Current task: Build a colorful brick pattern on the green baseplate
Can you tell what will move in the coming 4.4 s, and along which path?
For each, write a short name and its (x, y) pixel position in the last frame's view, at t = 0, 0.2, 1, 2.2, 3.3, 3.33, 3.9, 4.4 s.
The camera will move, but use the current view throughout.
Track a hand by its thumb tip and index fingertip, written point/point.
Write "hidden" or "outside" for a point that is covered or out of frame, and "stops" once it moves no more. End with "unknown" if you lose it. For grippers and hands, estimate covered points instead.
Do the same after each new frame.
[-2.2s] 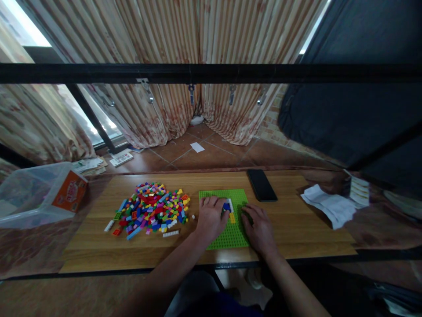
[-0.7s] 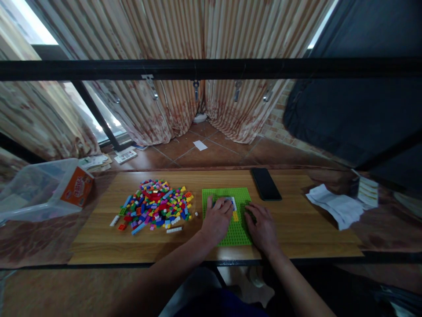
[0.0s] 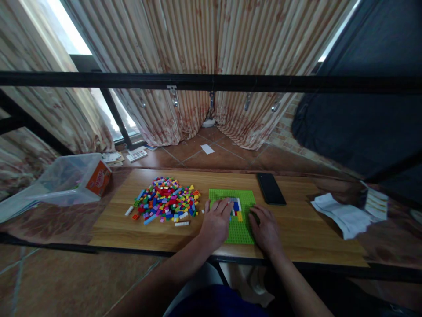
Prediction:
small red brick: hidden hidden hidden (179, 203) (233, 205) stops
left hand: (227, 216)/(233, 206) (207, 225)/(213, 214) (167, 228)/(170, 222) (180, 206)/(182, 203) (239, 211)/(234, 204) (239, 211)/(234, 204) (237, 209)/(235, 202) (232, 219)/(233, 205)

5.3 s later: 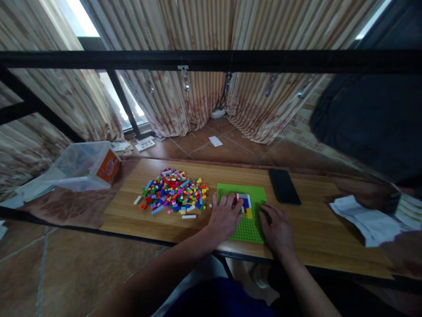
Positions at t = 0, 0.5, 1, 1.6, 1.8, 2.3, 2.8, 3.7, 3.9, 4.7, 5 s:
left hand: (243, 216)/(243, 201) (246, 222)/(244, 205) (206, 193)/(205, 190) (211, 194)/(210, 195) (228, 205)/(228, 208) (246, 208)/(241, 208) (245, 207)/(240, 206) (245, 206)/(240, 203) (244, 206)/(241, 201) (235, 207)/(237, 202) (246, 224)/(246, 206)

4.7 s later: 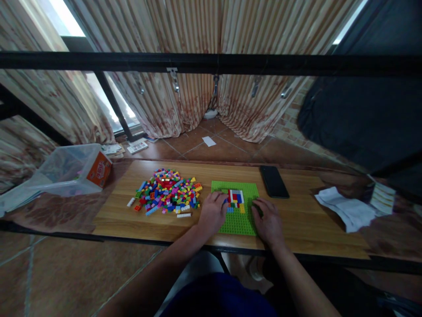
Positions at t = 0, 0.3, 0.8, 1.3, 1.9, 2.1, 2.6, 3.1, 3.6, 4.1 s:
green baseplate: (235, 207) (235, 207) (235, 207) (235, 207) (235, 207) (235, 207) (235, 207) (235, 207) (233, 215) (232, 215)
left hand: (228, 204)/(230, 198) (240, 219)/(239, 202) (243, 222)/(238, 202) (246, 220)/(240, 200) (254, 210)/(246, 191) (254, 211)/(246, 191) (255, 212)/(246, 191) (255, 215)/(244, 193) (229, 199)/(227, 184) (223, 213)/(223, 197)

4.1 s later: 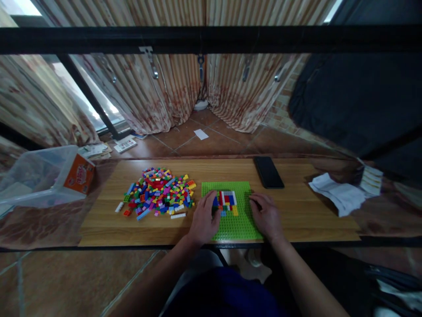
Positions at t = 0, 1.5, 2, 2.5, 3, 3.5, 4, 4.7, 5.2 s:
left hand: (218, 210)/(218, 193) (175, 217)/(180, 207) (112, 221)/(109, 208) (131, 218)/(133, 207) (126, 204)/(126, 197) (121, 201)/(123, 193) (147, 204)/(150, 198) (139, 202)/(141, 196) (143, 202)/(144, 198)

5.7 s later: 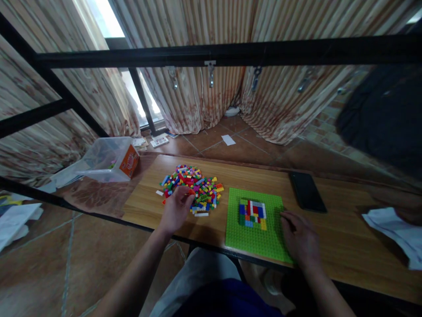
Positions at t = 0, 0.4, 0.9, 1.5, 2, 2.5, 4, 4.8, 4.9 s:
orange square brick: (193, 192) (231, 206) (238, 206) hidden hidden hidden hidden (246, 205) (245, 205)
left hand: (194, 196)/(191, 193) (230, 209)/(237, 204) (239, 206)/(241, 201) (245, 211)/(248, 215) (242, 210)/(245, 212) (243, 207)/(246, 210) (245, 200)/(241, 195) (246, 201)/(242, 199) (246, 200)/(242, 199)

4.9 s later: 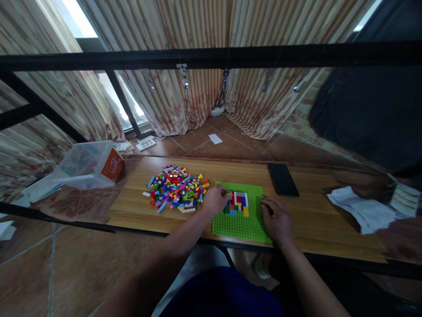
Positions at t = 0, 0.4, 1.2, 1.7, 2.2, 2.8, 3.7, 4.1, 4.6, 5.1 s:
left hand: (230, 193)/(227, 193) (206, 203)/(210, 202) (171, 214)/(175, 210) (174, 210)/(178, 201) (176, 202)/(178, 201) (177, 196)/(179, 196) (194, 199)/(199, 196) (181, 189)/(180, 188) (185, 186)/(183, 188) (182, 188)/(183, 188)

